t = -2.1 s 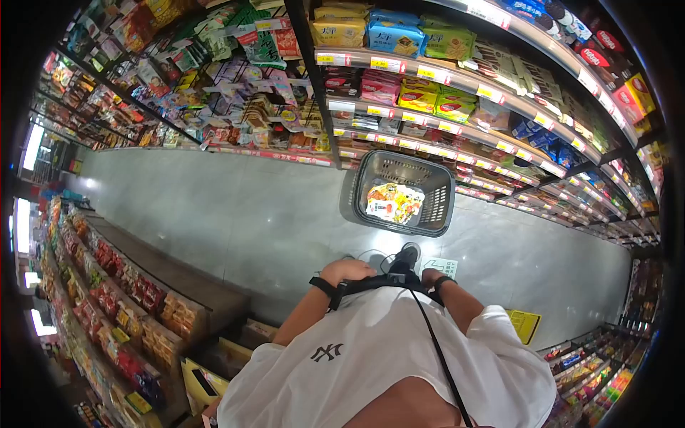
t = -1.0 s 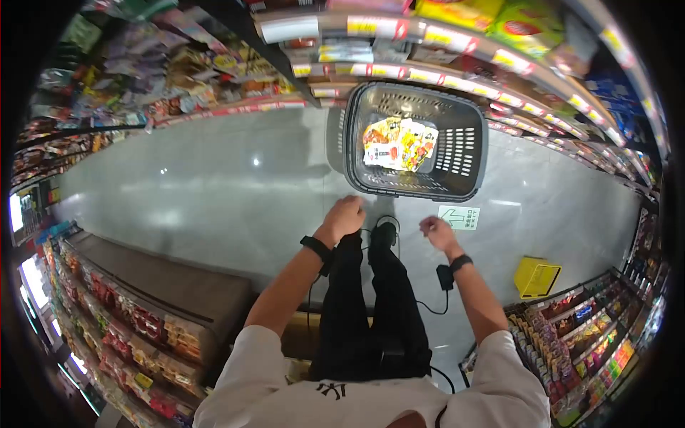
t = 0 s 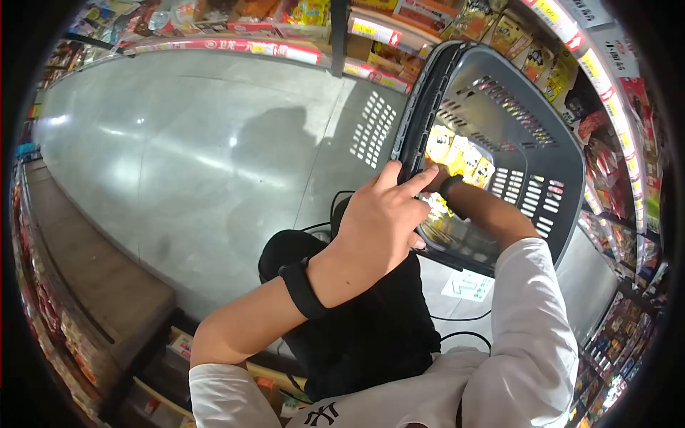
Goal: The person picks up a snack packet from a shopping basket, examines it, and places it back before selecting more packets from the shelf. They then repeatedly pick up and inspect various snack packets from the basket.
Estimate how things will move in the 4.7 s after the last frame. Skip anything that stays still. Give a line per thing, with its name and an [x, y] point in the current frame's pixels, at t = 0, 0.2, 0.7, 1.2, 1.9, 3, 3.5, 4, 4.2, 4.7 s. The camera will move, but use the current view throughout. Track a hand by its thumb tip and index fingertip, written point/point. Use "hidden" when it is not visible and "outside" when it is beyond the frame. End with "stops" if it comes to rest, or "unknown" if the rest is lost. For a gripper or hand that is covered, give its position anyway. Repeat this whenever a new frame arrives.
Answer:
white spicy-strip snack packet: [424, 185] [424, 188] [492, 122] [518, 124] [510, 134] [506, 137] [580, 97] hidden hidden hidden
left hand: [415, 237]/[417, 218] [416, 240]/[418, 222] [415, 188]/[428, 163] [487, 114]/[477, 89] [482, 133]/[469, 120] [509, 144]/[504, 128] [495, 133]/[481, 122] [506, 169]/[491, 148] [501, 169]/[492, 148] [502, 173]/[493, 151]
right hand: [417, 185]/[423, 173] [428, 179]/[426, 167] [491, 144]/[486, 117] [520, 146]/[516, 114] [511, 157]/[505, 130] [507, 184]/[532, 134] [546, 144]/[579, 108] unknown

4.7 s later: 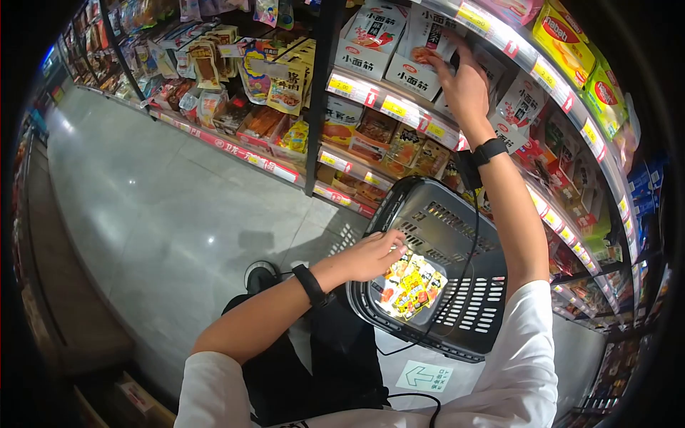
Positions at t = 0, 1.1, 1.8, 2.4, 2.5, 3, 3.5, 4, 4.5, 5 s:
white spicy-strip snack packet: [380, 289] [380, 289] [380, 289] [402, 258] [406, 253] [423, 227] [429, 239] [426, 245] stops
left hand: [403, 251]/[401, 240] [405, 256]/[403, 245] [378, 263]/[404, 242] [383, 262]/[402, 241] [389, 262]/[403, 239] [408, 257]/[398, 225] [414, 261]/[423, 249] [410, 252]/[403, 240] [407, 250]/[402, 243] [407, 253]/[408, 241]
right hand: [435, 57]/[448, 34] [440, 81]/[450, 54] [394, 282]/[391, 279] [391, 288]/[388, 283] [405, 275]/[396, 271] [429, 260]/[427, 257] [425, 265]/[425, 246] [424, 264]/[415, 256] [422, 263]/[420, 254] [423, 267]/[422, 259]

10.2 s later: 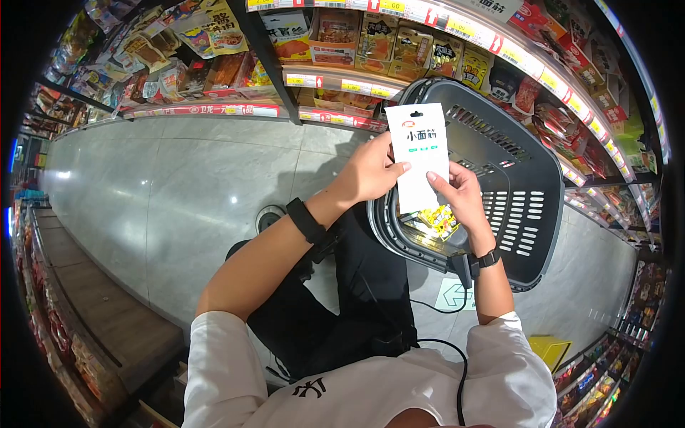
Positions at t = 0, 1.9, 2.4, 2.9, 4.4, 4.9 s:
white spicy-strip snack packet: [420, 157] [420, 157] [420, 157] [421, 158] [334, 43] outside
left hand: [404, 165]/[405, 142] [408, 165]/[405, 144] [407, 166]/[404, 145] [405, 166]/[404, 142] [343, 51]/[326, 28] outside

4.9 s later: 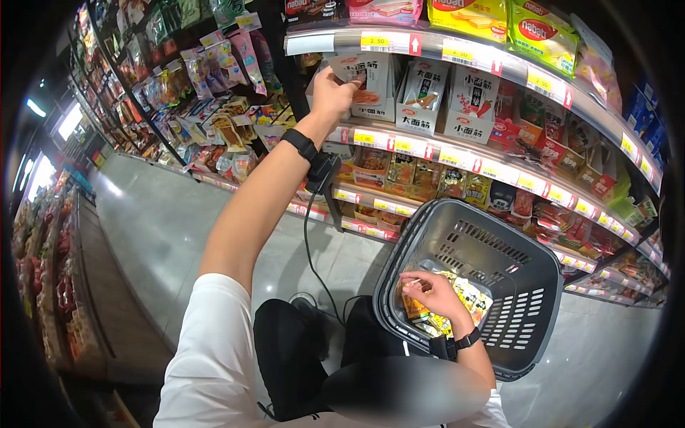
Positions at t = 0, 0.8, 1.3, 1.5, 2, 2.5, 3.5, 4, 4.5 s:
white spicy-strip snack packet: [358, 81] [374, 72] [377, 73] [376, 73] [377, 70] [377, 71] [370, 71] hidden hidden
left hand: [362, 78]/[360, 71] [377, 52]/[369, 46] [378, 60]/[373, 54] [372, 60]/[367, 53] [372, 52]/[365, 50] [366, 50]/[361, 52] [365, 83]/[339, 65] [414, 308]/[425, 288] [400, 320]/[389, 311]
right hand: [406, 290]/[405, 277] [407, 292]/[405, 277] [407, 294]/[405, 279] [408, 295]/[406, 279] [408, 294]/[406, 280] [408, 294]/[406, 279] [409, 295]/[406, 279] [420, 289]/[415, 279] [459, 238]/[453, 234]

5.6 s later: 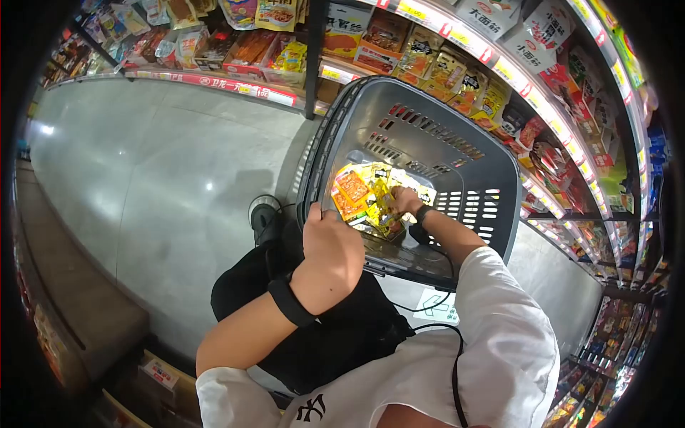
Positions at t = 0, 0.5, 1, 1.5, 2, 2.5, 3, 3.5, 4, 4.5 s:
yellow tiger-print snack packet: [398, 205] [467, 167] [465, 181] [425, 177] [408, 175] [418, 173] [416, 177] [416, 179] [416, 185] [432, 169]
left hand: [347, 244]/[343, 244] [361, 226]/[353, 224] [379, 216]/[361, 211] [433, 196]/[423, 179] [411, 178]/[406, 176] [418, 177]/[411, 171] [416, 181]/[412, 172] [416, 183]/[413, 175] [415, 188]/[412, 179] [436, 206]/[443, 181]
right hand: [387, 205]/[392, 197] [479, 169]/[462, 168] [489, 218]/[487, 152] [449, 201]/[450, 164] [434, 186]/[440, 158] [442, 182]/[441, 167] [442, 183]/[439, 167] [441, 184]/[439, 168] [441, 187]/[440, 172] [440, 195]/[438, 181]

